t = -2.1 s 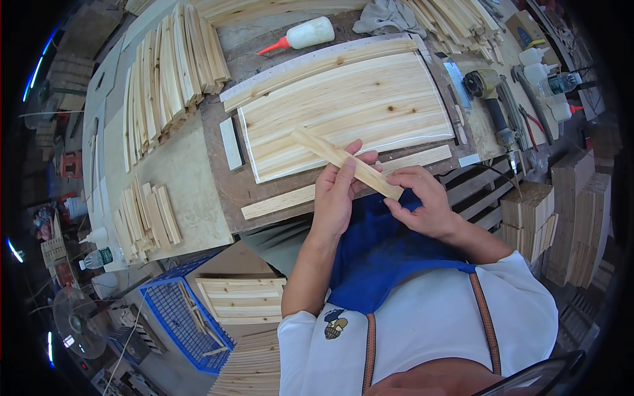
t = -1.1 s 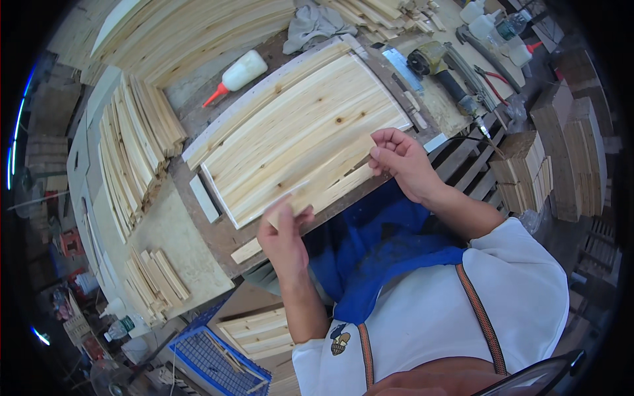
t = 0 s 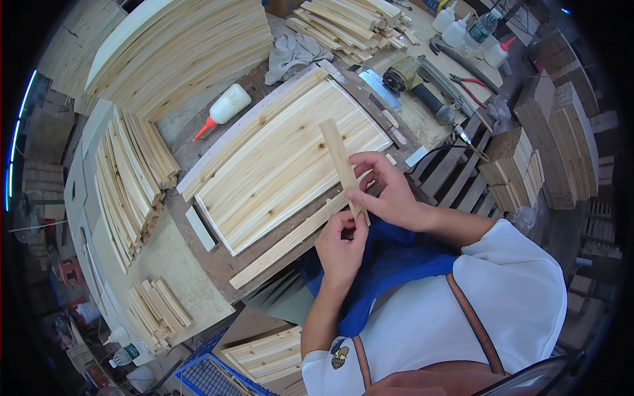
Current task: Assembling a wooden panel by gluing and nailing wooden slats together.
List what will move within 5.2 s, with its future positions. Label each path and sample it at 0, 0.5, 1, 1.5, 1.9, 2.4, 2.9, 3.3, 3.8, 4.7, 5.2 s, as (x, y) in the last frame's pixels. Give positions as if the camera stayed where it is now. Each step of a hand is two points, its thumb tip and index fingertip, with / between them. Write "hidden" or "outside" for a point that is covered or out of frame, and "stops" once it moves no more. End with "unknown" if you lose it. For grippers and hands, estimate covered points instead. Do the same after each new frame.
short wooden slat: (344, 170) (356, 111) (350, 102) (349, 100) (354, 101) (354, 106) stops
short wooden slat: hidden hidden hidden hidden hidden (166, 309) (171, 311) (289, 276) (286, 249) (211, 220) (210, 217)
left hand: (363, 217)/(357, 217) (337, 223)/(334, 224) (319, 225)/(317, 225) (322, 228)/(318, 227) (322, 227)/(319, 225) (182, 321)/(168, 325) (191, 321)/(181, 322) (264, 280)/(261, 277) (301, 256)/(282, 255) (216, 220)/(208, 218) (222, 215)/(208, 213)
right hand: (349, 191)/(353, 161) (365, 133)/(360, 114) (359, 116)/(356, 99) (358, 114)/(355, 99) (360, 103)/(361, 97) (358, 205)/(347, 203) (349, 225)/(338, 224) (316, 256)/(308, 255) (318, 268)/(312, 255) (343, 267)/(337, 256) (344, 265)/(338, 255)

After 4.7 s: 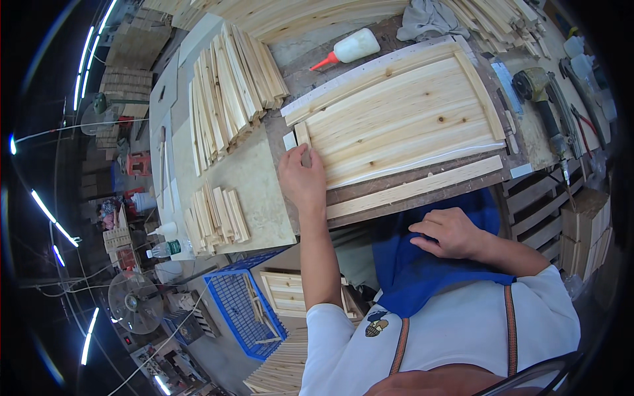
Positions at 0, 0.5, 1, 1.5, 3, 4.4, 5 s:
long straight wooden slat: (408, 190) (408, 190) (408, 190) (419, 174) (420, 165) (421, 167) (421, 172)
left hand: (312, 152)/(304, 148) (321, 149)/(307, 143) (407, 207)/(402, 192) (398, 191)/(399, 180) (418, 177)/(419, 165) (427, 173)/(426, 159) (430, 178)/(431, 162)
right hand: (415, 244)/(415, 231) (417, 242)/(417, 230) (454, 206)/(455, 200) (479, 171)/(482, 161) (509, 153)/(510, 143) (501, 137)/(503, 134) (489, 125)/(496, 111)

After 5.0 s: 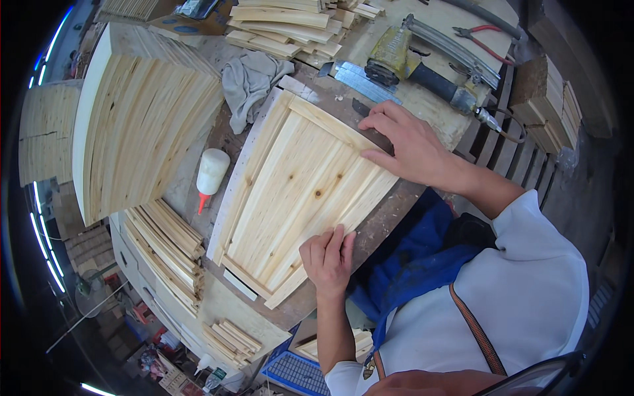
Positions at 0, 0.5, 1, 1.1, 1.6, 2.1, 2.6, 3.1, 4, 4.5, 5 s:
long straight wooden slat: (343, 228) (346, 232) (345, 225) (343, 226) (330, 230) stops
pneumatic nail gun: (404, 63) (404, 63) (404, 63) (401, 58) (405, 46) (296, 58) (294, 56) (303, 58) (355, 79) (417, 124) (426, 122)
left hand: (351, 235)/(340, 226) (351, 240)/(340, 232) (352, 233)/(340, 225) (352, 230)/(341, 223) (354, 224)/(342, 221) stops
right hand: (370, 152)/(368, 129) (362, 159)/(361, 132) (417, 95)/(422, 62) (424, 92)/(426, 56) (420, 69)/(413, 38) (309, 81)/(325, 73) (309, 80)/(330, 71) (325, 83)/(329, 76) (376, 111)/(371, 97) (429, 156)/(421, 136) (445, 158)/(429, 131)

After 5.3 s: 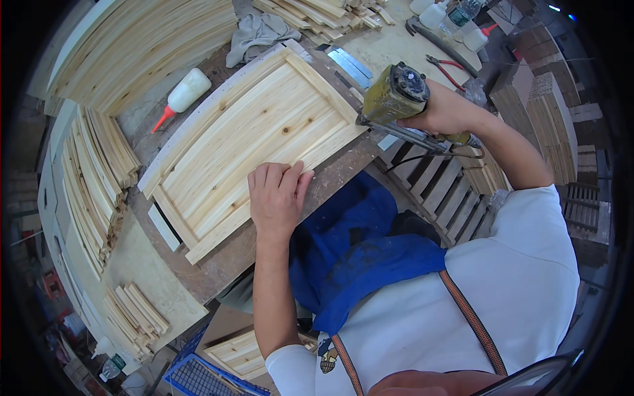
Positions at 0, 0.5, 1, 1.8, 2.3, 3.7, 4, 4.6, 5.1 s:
long straight wooden slat: (280, 184) (280, 184) (280, 184) (269, 187) (266, 195) stops
pneumatic nail gun: (397, 97) (410, 45) (389, 54) (383, 56) (383, 56) (383, 56) (383, 56) (383, 56) (390, 55)
left hand: (309, 175)/(300, 166) (309, 175)/(299, 165) (311, 176)/(301, 166) (316, 172)/(301, 172) (334, 234)/(324, 244) (300, 203)/(292, 190) (331, 255)/(323, 243) (261, 224)/(255, 208) (257, 226)/(256, 212)
right hand: (404, 125)/(395, 104) (412, 66)/(416, 50) (394, 80)/(398, 58) (341, 86)/(343, 84) (341, 90)/(342, 85) (340, 98)/(340, 90) (340, 98)/(340, 90) (339, 100)/(338, 89) (406, 83)/(410, 58)

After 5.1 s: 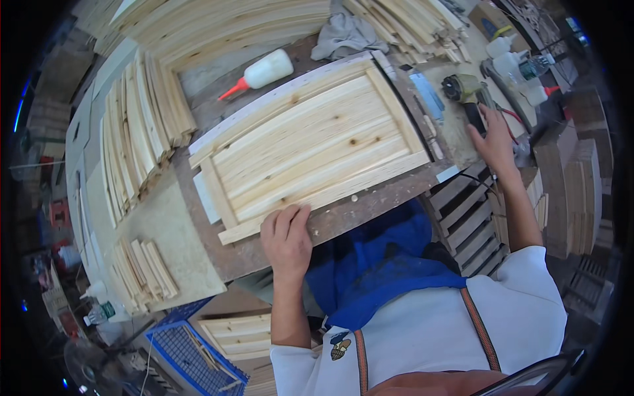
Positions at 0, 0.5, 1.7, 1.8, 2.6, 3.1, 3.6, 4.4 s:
pneumatic nail gun: (465, 95) (467, 90) (317, 59) (318, 59) (250, 89) (188, 128) (186, 133) (204, 159)
left hand: (303, 222)/(308, 208) (304, 216)/(307, 207) (309, 213)/(311, 204) stops
right hand: (471, 124)/(480, 102) (470, 112)/(478, 91) (329, 82)/(346, 81) (330, 83)/(346, 81) (274, 107)/(285, 102) (217, 138)/(233, 130) (216, 143)/(231, 136) (236, 171)/(236, 158)

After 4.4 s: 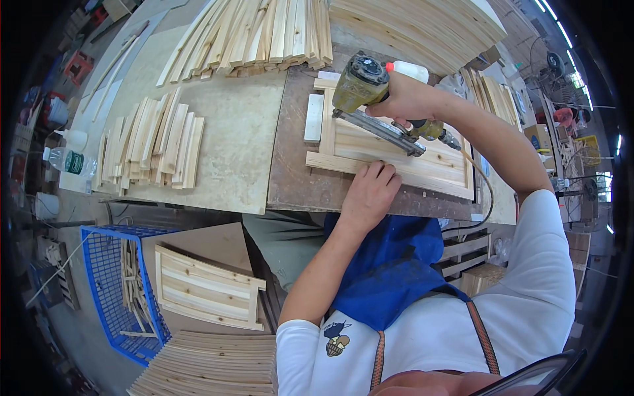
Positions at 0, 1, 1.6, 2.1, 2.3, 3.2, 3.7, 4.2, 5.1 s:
short wooden slat: (468, 163) (468, 163) (468, 163) (468, 163) (468, 163) (468, 163) (468, 163) (468, 163) (480, 157)
short wooden slat: (328, 123) (328, 123) (328, 123) (328, 123) (328, 123) (328, 123) (328, 123) (328, 123) (351, 119)
long straight wooden slat: (398, 175) (398, 175) (398, 175) (398, 175) (398, 175) (398, 175) (398, 175) (398, 175) (415, 183)
pneumatic nail gun: (364, 85) (363, 124) (404, 128) (431, 157) (429, 158) (472, 178) (489, 173) (506, 169) (502, 175)
wide wooden panel: (396, 146) (396, 146) (396, 146) (396, 146) (396, 146) (396, 146) (396, 146) (396, 146) (413, 141)
left hand: (392, 189)/(394, 181) (392, 193)/(392, 182) (384, 189)/(381, 185) (356, 179)/(347, 178) (354, 178)/(345, 177) (349, 177)/(339, 179) (344, 178)/(336, 180) (342, 179)/(335, 180) (386, 186)/(388, 163)
right hand: (370, 114)/(368, 107) (374, 151)/(368, 136) (408, 159)/(399, 139) (433, 184)/(426, 166) (432, 184)/(425, 166) (467, 203)/(462, 182) (482, 194)/(481, 184) (501, 186)/(510, 175) (483, 199)/(487, 192)

